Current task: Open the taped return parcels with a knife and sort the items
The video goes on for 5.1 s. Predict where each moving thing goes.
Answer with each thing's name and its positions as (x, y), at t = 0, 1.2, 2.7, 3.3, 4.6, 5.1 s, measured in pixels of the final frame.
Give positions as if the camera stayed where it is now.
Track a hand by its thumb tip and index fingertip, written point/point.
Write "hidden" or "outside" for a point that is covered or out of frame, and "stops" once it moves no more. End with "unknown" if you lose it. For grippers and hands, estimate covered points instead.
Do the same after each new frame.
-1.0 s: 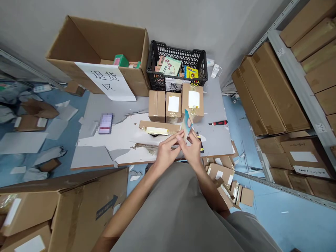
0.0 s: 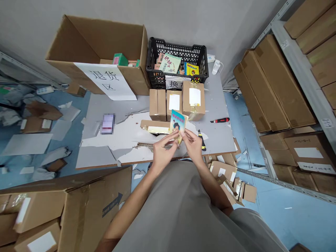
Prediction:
small blue and yellow picture book: (178, 125) (174, 138) (181, 129) (165, 135) (187, 58) (187, 58)
opened flat carton with white foam: (159, 132) (159, 132) (159, 132) (159, 132) (158, 136) (164, 148)
left hand: (178, 138)/(179, 135) (168, 136)/(165, 134) (176, 137)/(175, 132) (166, 130)/(165, 125) (142, 144)/(139, 145) (149, 153)/(149, 145)
right hand: (180, 133)/(177, 128) (185, 135)/(181, 135) (180, 132)/(183, 128) (169, 136)/(167, 135) (177, 151)/(179, 141) (171, 170)/(183, 157)

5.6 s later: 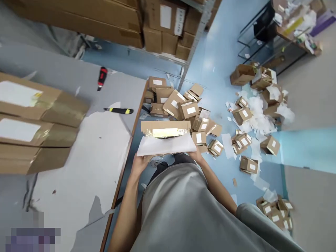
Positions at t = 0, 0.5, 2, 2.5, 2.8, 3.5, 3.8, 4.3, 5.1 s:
opened flat carton with white foam: (166, 138) (235, 137) hidden hidden hidden hidden hidden hidden hidden
large taped parcel with white labels: (37, 102) (37, 102) (37, 102) (37, 102) (37, 101) (63, 104) (102, 118) (100, 157) (104, 158)
left hand: (157, 153)/(151, 147) (220, 135)/(222, 126) (98, 214)/(105, 206) (39, 180)/(47, 175) (43, 140)/(49, 137) (50, 137)/(57, 135) (45, 137)/(48, 135) (42, 191)/(50, 187) (90, 190)/(93, 187)
right hand: (181, 149)/(184, 139) (233, 149)/(235, 147) (117, 168)/(120, 163) (49, 135)/(53, 117) (28, 124)/(35, 90) (52, 119)/(47, 89) (96, 128)/(87, 96) (117, 154)/(73, 149) (105, 148)/(106, 143)

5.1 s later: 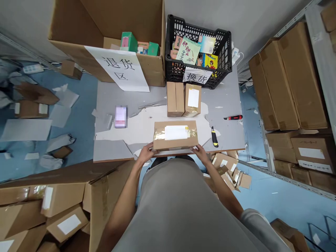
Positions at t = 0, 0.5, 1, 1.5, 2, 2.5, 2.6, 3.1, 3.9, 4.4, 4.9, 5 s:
large taped parcel with white labels: (175, 137) (174, 139) (175, 135) (175, 138) (174, 138) (175, 139) (176, 139) (181, 138) (184, 137) (166, 136) (157, 137) (156, 135)
left hand: (161, 150)/(160, 146) (155, 142)/(157, 143) (154, 148)/(157, 146) (153, 138)/(153, 138) (161, 150)/(160, 145) (159, 143)/(158, 141) (159, 142)/(157, 141) (163, 147)/(161, 143) (173, 152)/(170, 145) (147, 148)/(144, 147) unknown
right hand: (191, 147)/(191, 141) (196, 140)/(192, 139) (193, 147)/(192, 143) (197, 136)/(195, 134) (188, 147)/(188, 141) (193, 141)/(190, 138) (192, 141)/(190, 138) (200, 143)/(196, 143) (203, 143)/(200, 146) (177, 160)/(179, 149) (152, 176)/(150, 160) (155, 175)/(153, 157)

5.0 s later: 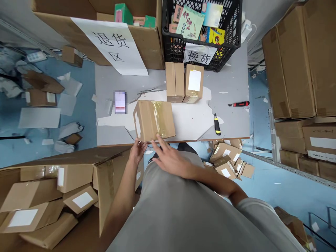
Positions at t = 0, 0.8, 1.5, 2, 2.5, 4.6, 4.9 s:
large taped parcel with white labels: (154, 120) (175, 125) (189, 123) (186, 123) (171, 121) (182, 118) (182, 118)
small parcel with centre seam: (175, 82) (175, 82) (175, 82) (175, 82) (175, 82) (189, 77) (193, 78)
small taped parcel with white label: (194, 83) (194, 83) (194, 83) (194, 83) (194, 83) (209, 76) (212, 77)
left hand: (138, 137)/(141, 139) (156, 130)/(153, 126) (183, 134)/(187, 127) (189, 142)/(195, 130) (149, 123)/(150, 126) (190, 88)/(187, 85) (183, 93)/(177, 87)
right hand: (152, 159)/(150, 141) (196, 129)/(196, 123) (211, 123)/(211, 121) unknown

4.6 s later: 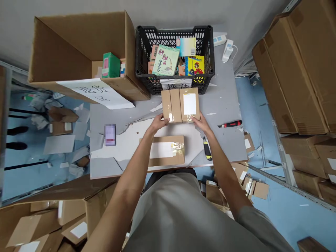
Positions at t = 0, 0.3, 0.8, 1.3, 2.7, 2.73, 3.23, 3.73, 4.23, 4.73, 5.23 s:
large taped parcel with white labels: (164, 150) (164, 150) (164, 150) (157, 154) (150, 158) (150, 158) (154, 157) (159, 155) (159, 155) (152, 150) (169, 145)
yellow and black utility knife: (207, 148) (207, 148) (206, 148) (182, 158) (142, 161) (142, 161) (165, 159) (181, 156) (195, 154) (195, 158) (197, 155)
left hand: (171, 119)/(170, 115) (162, 127)/(158, 120) (143, 155)/(140, 148) (139, 161)/(138, 152) (135, 163)/(139, 153) (135, 163)/(139, 153) (134, 162)/(138, 153) (143, 153)/(139, 154) (143, 153)/(139, 154) (133, 153)/(129, 154) (149, 150)/(147, 152)
right hand: (190, 116)/(193, 109) (198, 134)/(207, 127) (202, 146)/(204, 145) (181, 153)/(183, 155) (138, 163)/(141, 158) (138, 163)/(141, 158) (158, 159)/(161, 159) unknown

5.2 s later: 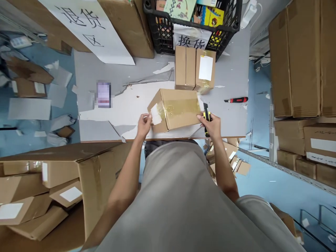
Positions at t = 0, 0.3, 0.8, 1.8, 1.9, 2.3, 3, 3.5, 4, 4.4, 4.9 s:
large taped parcel with white labels: (175, 110) (181, 112) (174, 117) (171, 117) (170, 116) (173, 118) (174, 120) (175, 118) (174, 117) stops
yellow and black utility knife: (207, 119) (210, 117) (201, 118) (160, 132) (157, 130) (159, 132) (171, 145) (201, 125) (199, 121) stops
left hand: (152, 114)/(149, 117) (159, 109)/(157, 107) (158, 112)/(156, 107) (156, 113)/(155, 111) (155, 112)/(154, 110) (157, 114)/(155, 112) (156, 113)/(154, 113) (165, 105)/(158, 100) (168, 107)/(159, 100) (191, 118)/(193, 105) (192, 117)/(195, 109)
right hand: (196, 115)/(198, 114) (200, 115)/(203, 114) (194, 118)/(198, 115) (159, 133)/(161, 130) (159, 133)/(161, 131) (165, 139)/(164, 138) (172, 144)/(169, 143) (199, 126)/(198, 124) (198, 122)/(196, 119) (198, 122)/(195, 119) (199, 121)/(197, 116)

